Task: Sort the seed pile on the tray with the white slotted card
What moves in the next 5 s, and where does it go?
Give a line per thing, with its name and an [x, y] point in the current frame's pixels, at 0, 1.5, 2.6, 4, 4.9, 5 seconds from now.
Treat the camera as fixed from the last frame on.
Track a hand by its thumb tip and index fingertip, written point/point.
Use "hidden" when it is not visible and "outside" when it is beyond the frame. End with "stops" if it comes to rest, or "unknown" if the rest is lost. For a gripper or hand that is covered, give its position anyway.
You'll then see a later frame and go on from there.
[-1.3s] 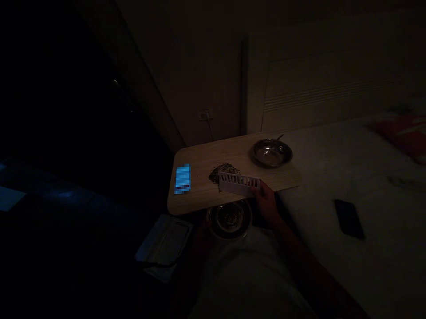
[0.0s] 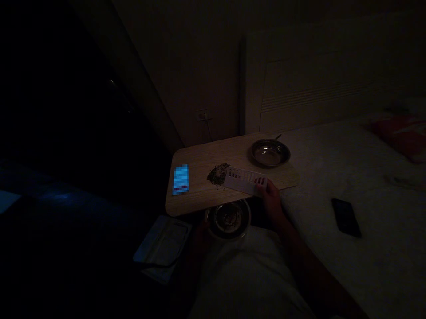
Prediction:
white slotted card: [245, 181] [243, 188] [241, 181] [242, 186] stops

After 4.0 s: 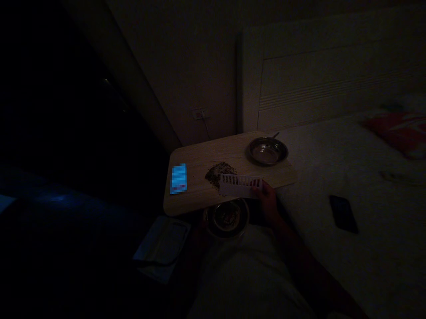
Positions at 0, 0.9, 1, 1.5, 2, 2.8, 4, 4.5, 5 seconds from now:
white slotted card: [240, 185] [238, 187] [238, 187] [241, 185] [244, 178] [238, 184] [236, 189] [231, 192] [232, 192]
right hand: [253, 187]/[251, 184] [250, 188]/[249, 186] [250, 189]/[249, 186] [253, 187]/[252, 184] [255, 183]/[253, 180] [251, 186]/[248, 185] [248, 189]/[246, 188] [245, 192]/[243, 192] [246, 192]/[243, 193]

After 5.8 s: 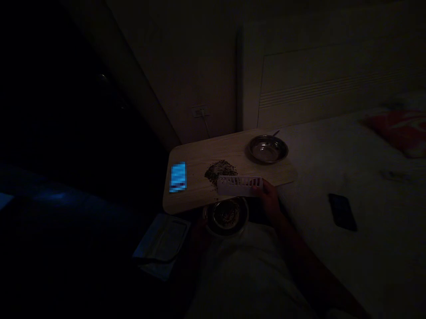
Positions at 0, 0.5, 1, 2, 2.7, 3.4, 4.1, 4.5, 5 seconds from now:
white slotted card: [240, 185] [238, 189] [238, 185] [243, 185] [245, 181] [241, 184] [235, 175] [237, 171] [234, 175]
right hand: [253, 187]/[251, 184] [251, 189]/[249, 186] [250, 187]/[248, 186] [255, 185]/[255, 183] [257, 184]/[256, 182] [253, 185]/[251, 182] [247, 179]/[244, 176] [249, 177]/[246, 175] [246, 179]/[243, 178]

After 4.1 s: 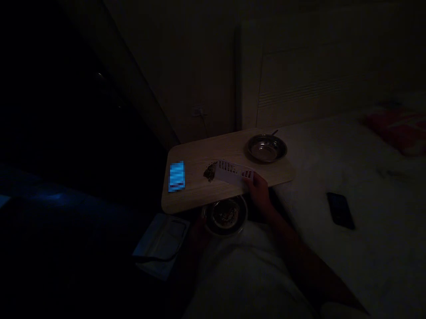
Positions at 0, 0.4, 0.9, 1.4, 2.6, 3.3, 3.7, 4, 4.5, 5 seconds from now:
white slotted card: [234, 174] [236, 170] [232, 174] [231, 175] [224, 183] [223, 190] [230, 190] [251, 174] [247, 177] [224, 176]
pile of dark seeds: [212, 171] [213, 172] [213, 169] [213, 168] [220, 168] [219, 170] [219, 170] [219, 170] [216, 171] [223, 163]
right hand: [245, 178]/[243, 175] [247, 175]/[245, 174] [245, 178]/[242, 177] [243, 179]/[240, 178] [238, 185]/[236, 184] [237, 188]/[236, 189] [244, 188]/[244, 188] [262, 178]/[262, 176] [258, 179]/[257, 177] [235, 180]/[233, 176]

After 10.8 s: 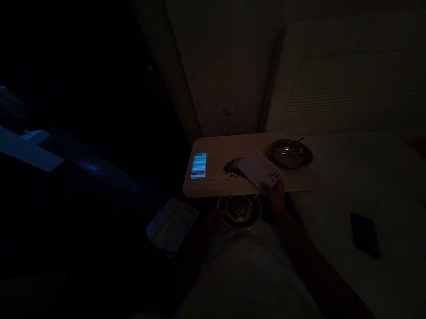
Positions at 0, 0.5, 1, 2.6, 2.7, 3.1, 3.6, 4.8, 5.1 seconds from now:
white slotted card: [259, 171] [258, 171] [268, 163] [263, 162] [263, 161] [263, 161] [263, 161] [257, 170] [256, 170]
left hand: [226, 213]/[228, 199] [225, 212]/[228, 201] [226, 211]/[229, 199] [224, 211]/[229, 197] [225, 212]/[229, 198] [225, 206]/[230, 198] [224, 198]/[230, 194] [226, 211]/[228, 200] [226, 210]/[229, 198]
right hand: [263, 183]/[270, 174] [263, 183]/[268, 175] [274, 173]/[276, 169] [271, 169]/[271, 166] [271, 169]/[271, 166] [271, 169]/[271, 167] [270, 169]/[270, 166] [267, 176]/[266, 174] [266, 177]/[265, 174]

